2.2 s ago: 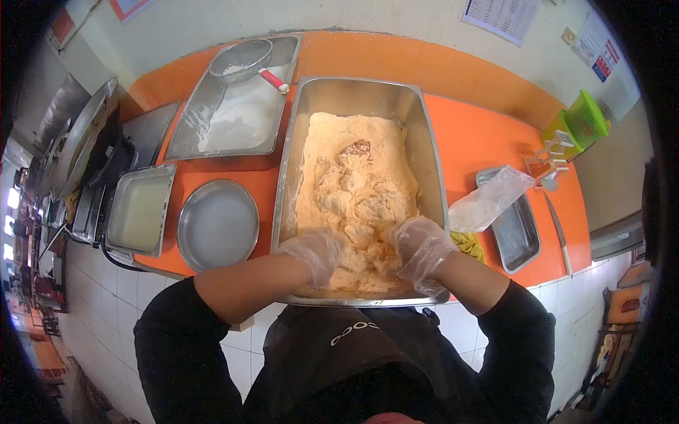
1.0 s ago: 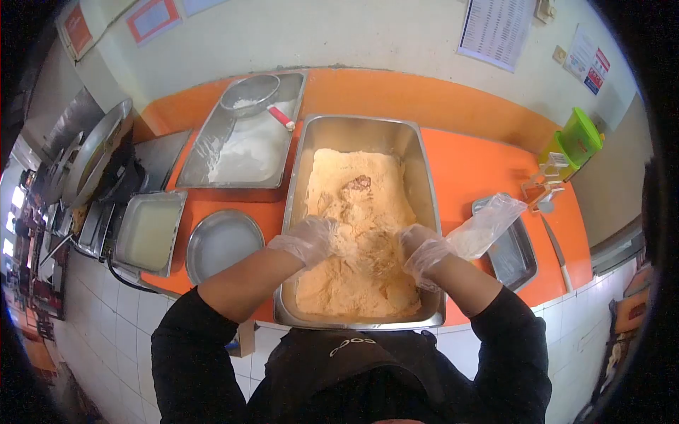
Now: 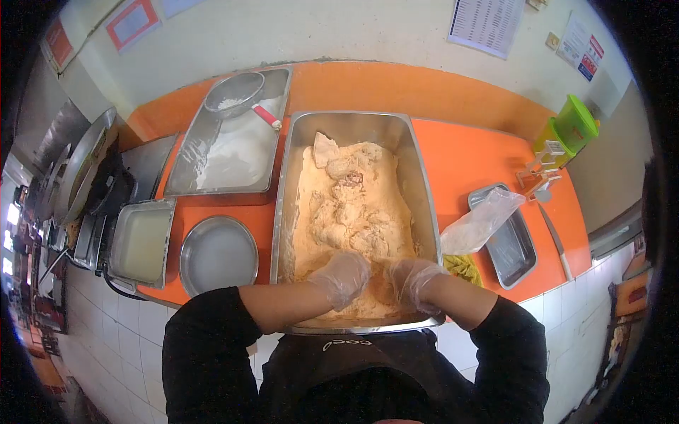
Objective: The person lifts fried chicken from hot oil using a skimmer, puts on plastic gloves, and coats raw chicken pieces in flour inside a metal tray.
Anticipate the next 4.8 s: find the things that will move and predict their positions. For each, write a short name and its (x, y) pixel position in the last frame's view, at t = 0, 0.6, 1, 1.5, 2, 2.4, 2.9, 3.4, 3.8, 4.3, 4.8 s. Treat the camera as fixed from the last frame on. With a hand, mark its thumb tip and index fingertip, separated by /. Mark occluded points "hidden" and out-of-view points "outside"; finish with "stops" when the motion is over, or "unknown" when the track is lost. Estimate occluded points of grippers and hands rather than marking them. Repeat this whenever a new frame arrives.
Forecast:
floured chicken piece: hidden hidden hidden (329, 232) (344, 170) (335, 162) stops
floured chicken piece: (369, 240) (369, 240) (379, 239) (391, 238) (389, 185) stops
left hand: (349, 283)/(346, 281) (320, 237)/(319, 235) (337, 240)/(336, 238) (332, 250)/(314, 241) (354, 195)/(337, 182) (371, 272)/(361, 265) (338, 263)/(326, 248) (362, 235)/(362, 238) (337, 255)/(336, 248) (331, 254)/(337, 236) (318, 258)/(319, 246)
right hand: (417, 291)/(411, 288) (412, 236)/(414, 232) (372, 249)/(375, 236) (390, 249)/(403, 239) (388, 175)/(397, 175) (393, 236)/(400, 236) (407, 233)/(411, 229) (383, 216)/(384, 214) (399, 221)/(393, 216) (396, 223)/(394, 220) (389, 222)/(391, 223)

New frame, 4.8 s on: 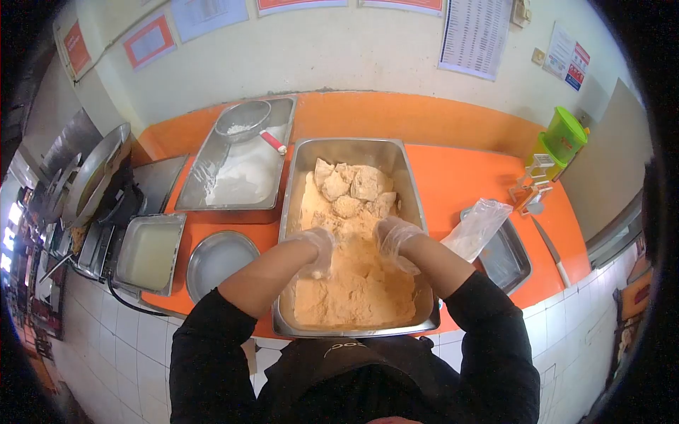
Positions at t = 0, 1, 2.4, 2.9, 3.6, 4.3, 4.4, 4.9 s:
left hand: (319, 267)/(319, 257) (322, 227)/(322, 221) (338, 292)/(335, 273) (340, 286)/(342, 279) (342, 288)/(332, 277) (336, 295)/(324, 275) (328, 309)/(318, 284) (351, 290)/(338, 275)
right hand: (384, 236)/(386, 237) (385, 222)/(390, 218) (375, 256)/(378, 252) (349, 208)/(351, 204) (365, 262)/(364, 254) (374, 268)/(366, 253) (389, 281)/(381, 269) (372, 283)/(375, 278)

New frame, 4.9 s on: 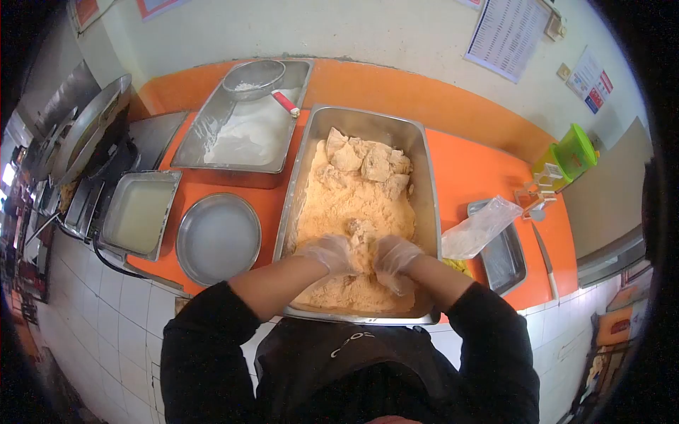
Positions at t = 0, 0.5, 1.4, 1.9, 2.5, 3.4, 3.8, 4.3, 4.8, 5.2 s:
long floured chicken piece: (361, 235) (360, 240) (359, 250) (367, 266) (395, 250) (401, 170) (394, 146) stops
left hand: (357, 271)/(342, 253) (340, 259)/(334, 250) (349, 262)/(333, 235) (329, 288)/(327, 270) (333, 250)/(320, 240) (360, 166)/(353, 159) (348, 303)/(359, 274) (343, 261)/(342, 252) (348, 263)/(345, 251) (361, 245)/(343, 237)
right hand: (378, 266)/(380, 260) (356, 232)/(358, 226) (372, 255)/(368, 242) (392, 239)/(385, 234) (405, 252)/(405, 246) (402, 166)/(405, 163) (405, 267)/(399, 261) (397, 239)/(397, 227) (366, 290)/(360, 284) (401, 239)/(398, 235)

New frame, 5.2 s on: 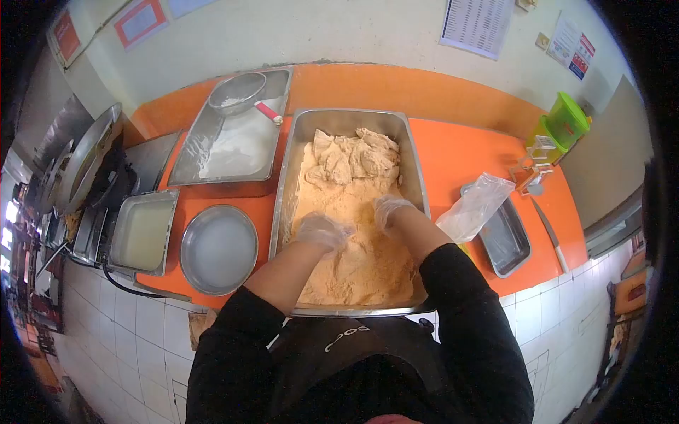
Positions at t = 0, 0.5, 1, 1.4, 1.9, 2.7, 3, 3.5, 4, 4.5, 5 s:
flat floured chicken piece: (345, 246) (342, 256) (330, 236) (321, 239) hidden hidden hidden hidden (329, 194) (331, 199) (255, 225)
thick floured chicken piece: (386, 227) (393, 237) (391, 236) (395, 240) hidden hidden hidden hidden (367, 195) (378, 202) (369, 207)
left hand: (353, 239)/(335, 233) (347, 247)/(342, 241) (327, 221)/(322, 218) (319, 221)/(312, 217) (321, 249)/(308, 238) (345, 149)/(339, 156) (326, 155)/(332, 162) (392, 206)/(387, 204) (329, 188)/(326, 187) (320, 176)/(315, 173) (224, 213)/(225, 203)
right hand: (393, 229)/(390, 225) (392, 235)/(389, 222) (386, 222)/(387, 220) (389, 220)/(392, 218) (411, 245)/(408, 244) (359, 196)/(361, 193) (332, 202)/(335, 197) (358, 171)/(363, 166) (362, 188)/(375, 188) (376, 197)/(376, 192) (360, 205)/(363, 198)

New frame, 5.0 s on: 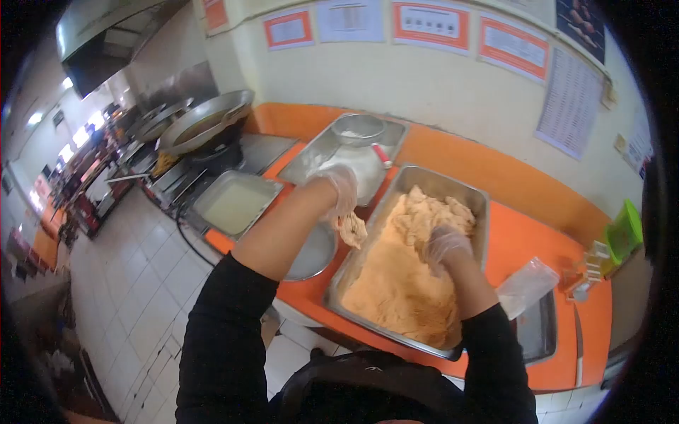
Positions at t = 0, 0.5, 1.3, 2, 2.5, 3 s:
flat floured chicken piece: (351, 229) (286, 240) (282, 238) (329, 222) (393, 271) (393, 271)
thick floured chicken piece: (436, 258) (303, 234) (305, 239) (357, 228) (420, 295) (420, 295)
left hand: (331, 210)/(333, 205) (280, 238)/(280, 236) (274, 233)/(272, 232) (317, 212)/(316, 212) (411, 247)/(408, 245) (415, 225)/(413, 222)
right hand: (431, 251)/(434, 247) (309, 230)/(311, 228) (298, 218)/(305, 220) (362, 230)/(375, 226) (445, 250)/(445, 252) (450, 229)/(452, 230)

